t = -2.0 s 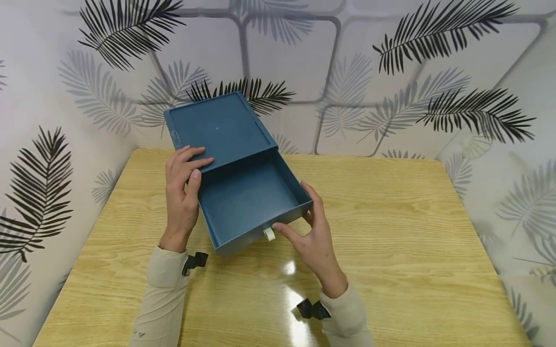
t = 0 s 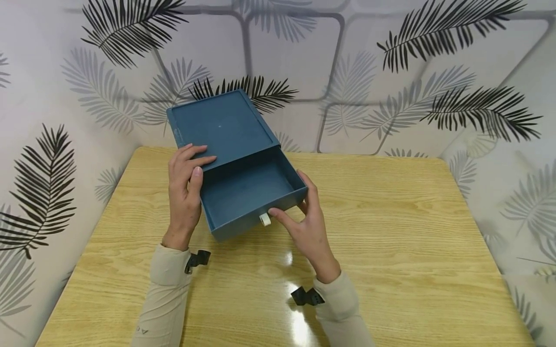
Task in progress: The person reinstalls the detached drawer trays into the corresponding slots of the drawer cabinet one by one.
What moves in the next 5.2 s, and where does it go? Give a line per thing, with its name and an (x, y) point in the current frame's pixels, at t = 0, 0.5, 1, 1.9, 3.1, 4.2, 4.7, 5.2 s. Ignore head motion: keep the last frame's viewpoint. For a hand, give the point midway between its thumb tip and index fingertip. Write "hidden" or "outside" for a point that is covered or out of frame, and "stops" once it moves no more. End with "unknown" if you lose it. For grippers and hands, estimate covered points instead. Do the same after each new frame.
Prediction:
blue drawer tray with white pull tab: (250, 192) (249, 190) (247, 189) (246, 186) (243, 182) (240, 176) stops
right hand: (285, 189) (283, 187) (281, 184) (279, 179) (276, 172) (275, 182) stops

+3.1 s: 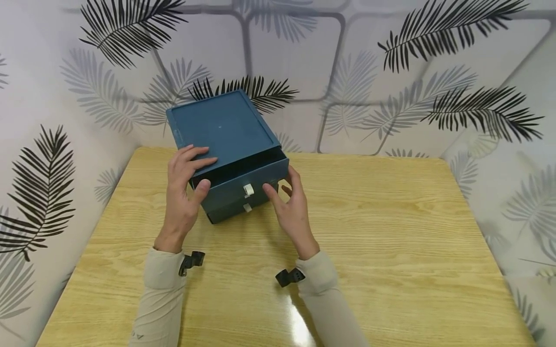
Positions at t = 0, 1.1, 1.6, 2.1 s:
right hand: (276, 173) (276, 183) stops

